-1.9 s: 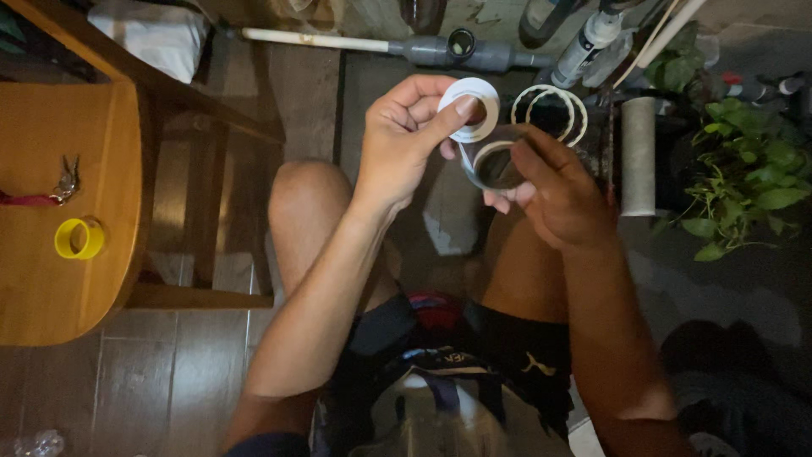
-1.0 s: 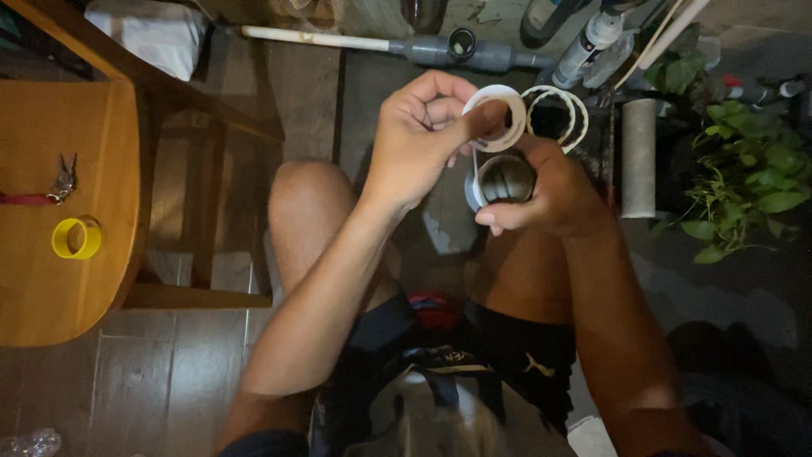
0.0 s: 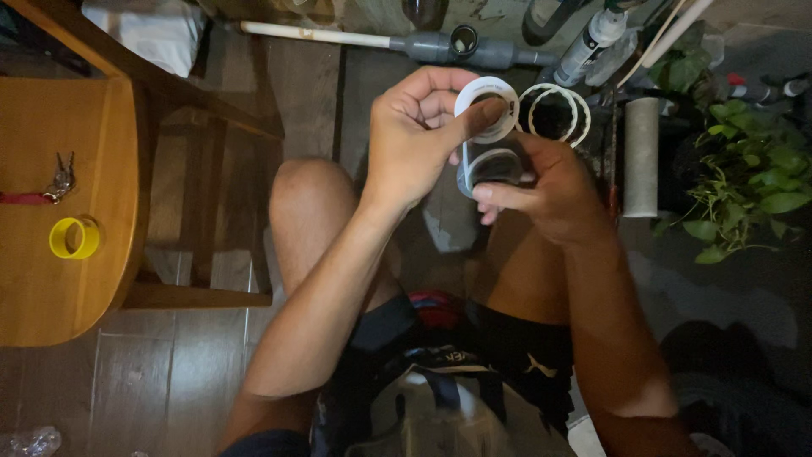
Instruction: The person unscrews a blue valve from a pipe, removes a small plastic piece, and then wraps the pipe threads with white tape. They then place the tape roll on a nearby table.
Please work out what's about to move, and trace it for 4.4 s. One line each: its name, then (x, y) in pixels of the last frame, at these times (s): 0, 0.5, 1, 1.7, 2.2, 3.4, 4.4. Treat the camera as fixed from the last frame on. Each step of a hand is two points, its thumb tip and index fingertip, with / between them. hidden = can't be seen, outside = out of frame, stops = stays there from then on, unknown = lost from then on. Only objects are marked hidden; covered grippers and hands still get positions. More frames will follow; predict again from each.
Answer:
white thread tape spool: (486, 109) (483, 117) (492, 132) (404, 150) (400, 161) (430, 198) (417, 183)
gray threaded pipe cap: (492, 170) (502, 179) (507, 183) (484, 171) (517, 183) (480, 170) (473, 167)
left hand: (487, 108)/(480, 86) (479, 114)/(478, 94) (473, 133)/(481, 101) (433, 175)/(426, 122) (410, 176)/(422, 148) (434, 221)/(439, 171) (412, 185)/(425, 174)
right hand: (479, 189)/(477, 169) (490, 208)/(480, 186) (484, 193)/(480, 161) (489, 198)/(473, 154) (515, 213)/(489, 160) (509, 180)/(470, 170) (447, 188)/(439, 164)

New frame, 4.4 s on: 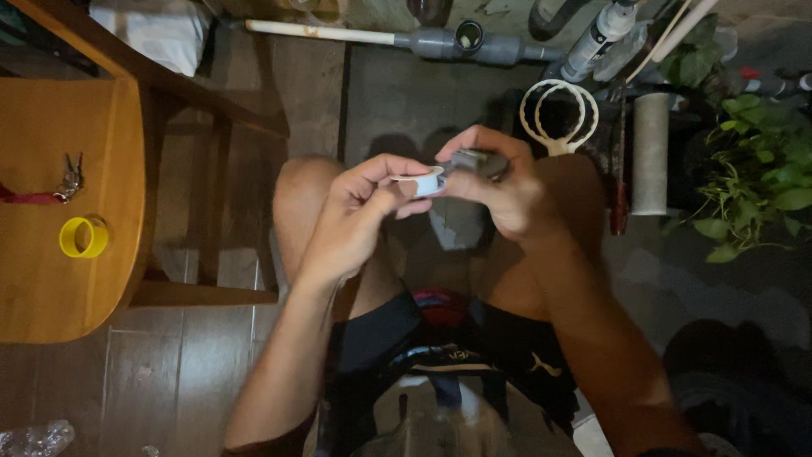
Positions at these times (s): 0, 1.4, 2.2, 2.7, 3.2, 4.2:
white thread tape spool: (420, 182) (391, 182) (372, 135) (375, 141) (392, 133) (402, 131)
gray threaded pipe cap: (477, 165) (492, 150) (475, 190) (464, 190) (456, 199) (465, 191)
left hand: (416, 184)/(428, 172) (412, 192)/(393, 200) (392, 155)/(392, 154) (390, 163)/(383, 161) (408, 161)/(396, 148) (417, 162)/(401, 146)
right hand: (451, 186)/(443, 163) (468, 157)/(480, 150) (458, 227)/(467, 187) (461, 217)/(459, 176) (448, 210)/(463, 191) (443, 217)/(449, 186)

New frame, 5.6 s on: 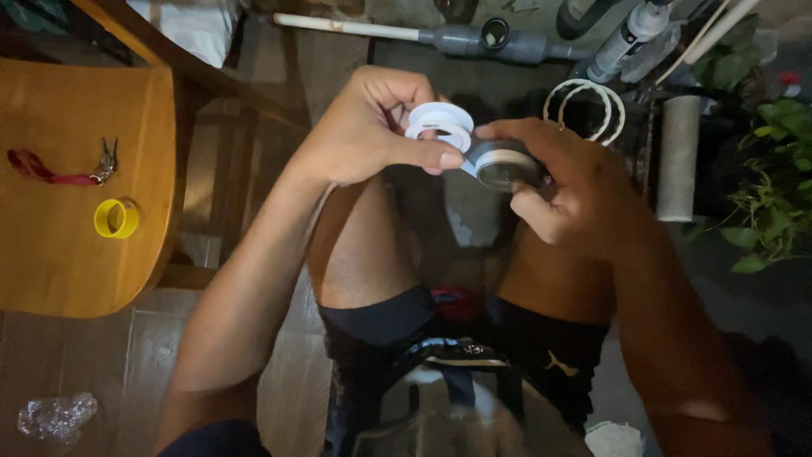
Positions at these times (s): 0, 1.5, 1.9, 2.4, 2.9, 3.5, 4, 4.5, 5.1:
white thread tape spool: (439, 127) (456, 157) (451, 160) (451, 167) (445, 156) stops
gray threaded pipe cap: (505, 166) (512, 176) (508, 180) (505, 181) (499, 174) (497, 183) (499, 179) (495, 178) (492, 176)
left hand: (453, 161)/(430, 143) (464, 180)/(444, 164) (459, 184)/(439, 163) (455, 189)/(440, 171) (455, 184)/(435, 168) (449, 185)/(435, 169) (457, 183)/(444, 167) (456, 186)/(443, 171) (454, 180)/(439, 166)
right hand: (514, 190)/(489, 131) (508, 191)/(505, 148) (484, 197)/(502, 165) (495, 196)/(497, 161) (503, 191)/(495, 142) (473, 193)/(493, 166) (499, 194)/(497, 154) (497, 191)/(503, 162) (476, 183)/(481, 164)

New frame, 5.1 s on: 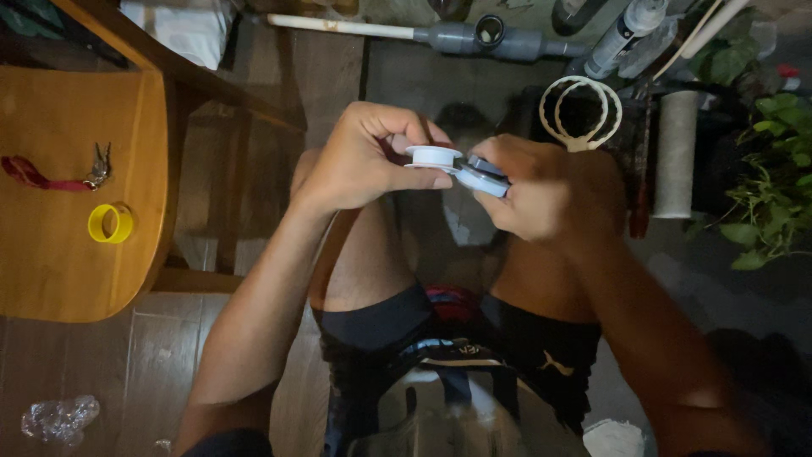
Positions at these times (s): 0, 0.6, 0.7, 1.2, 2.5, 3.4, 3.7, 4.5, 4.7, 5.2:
white thread tape spool: (433, 157) (442, 159) (441, 156) (443, 158) (411, 177) (417, 183) (377, 183) (295, 221) (274, 232) (351, 251)
gray threaded pipe cap: (482, 175) (489, 181) (490, 178) (492, 174) (479, 191) (469, 183) (497, 171) (471, 194) (456, 193) (396, 198)
left hand: (444, 180)/(428, 166) (452, 178)/(435, 164) (451, 177)/(433, 164) (454, 181)/(435, 166) (406, 157)/(421, 167) (438, 185)/(446, 165) (401, 189)/(413, 162) (263, 183)/(267, 150) (232, 194)/(222, 153) (381, 238)/(392, 221)
right hand: (467, 183)/(472, 164) (468, 195)/(481, 167) (469, 189)/(487, 163) (491, 183)/(473, 143) (459, 191)/(444, 184) (450, 190)/(448, 186) (465, 171)/(461, 166) (476, 159)/(448, 174) (460, 149)/(438, 172) (424, 155)/(376, 131)

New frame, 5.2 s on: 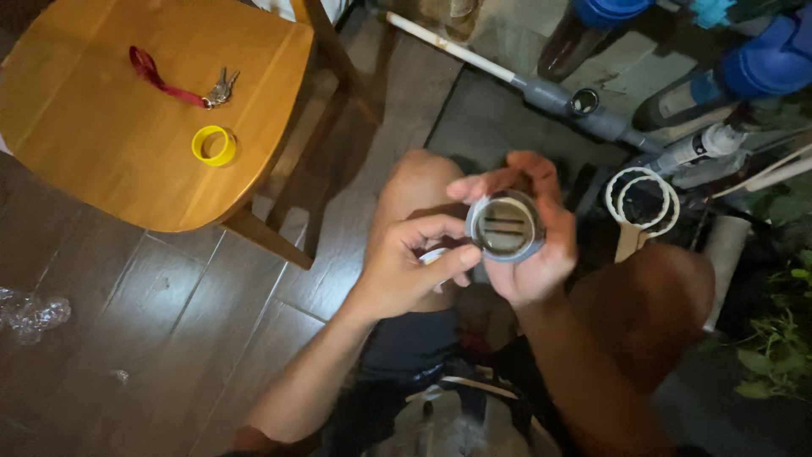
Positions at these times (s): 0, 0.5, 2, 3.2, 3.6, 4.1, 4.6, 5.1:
white thread tape spool: (434, 258) (413, 276) (237, 226) (256, 160) (237, 149) (222, 137) stops
gray threaded pipe cap: (505, 226) (475, 268) (301, 80) (275, 86) stops
yellow tape cover ring: (213, 145) (213, 145) (213, 145) (254, 149) (232, 145) stops
left hand: (473, 257)/(480, 244) (451, 287)/(446, 270) (210, 200)/(235, 184) (255, 168)/(247, 150) (241, 151)/(225, 139) (192, 236)/(167, 235) (233, 334)/(204, 343) (228, 330)/(219, 341)
right hand: (552, 199)/(514, 161) (509, 282)/(484, 222) (300, 106)/(301, 61) (278, 152)/(267, 132) (302, 77)/(289, 48) (306, 117)/(286, 84) (325, 86)/(333, 85) (228, 192)/(227, 180)

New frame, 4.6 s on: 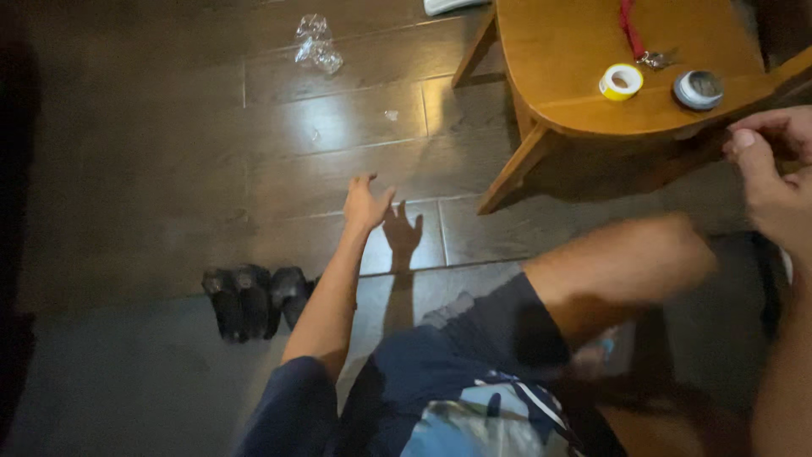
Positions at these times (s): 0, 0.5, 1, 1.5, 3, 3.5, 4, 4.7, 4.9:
crumpled clear plastic wrapper: (317, 44) (317, 44) (317, 44) (317, 44) hidden (338, 63) (374, 133) (440, 78) outside
small clear plastic scrap: (315, 133) (315, 133) (312, 129) (364, 89) hidden hidden hidden hidden hidden
left hand: (395, 188)/(374, 172) (384, 182)/(369, 180) (324, 137)/(318, 132) (390, 122)/(383, 123) (346, 70)/(341, 75) (365, 95)/(363, 101) (367, 134)/(363, 139) (401, 110)/(408, 116) (403, 109)/(414, 110)
right hand: (739, 129)/(741, 135) (568, 115)/(574, 107) (513, 102)/(519, 79) (551, 123)/(556, 87) (634, 191)/(640, 158) (509, 109)/(523, 90) (486, 97)/(493, 79) (467, 120)/(478, 83) (458, 108)/(464, 70)

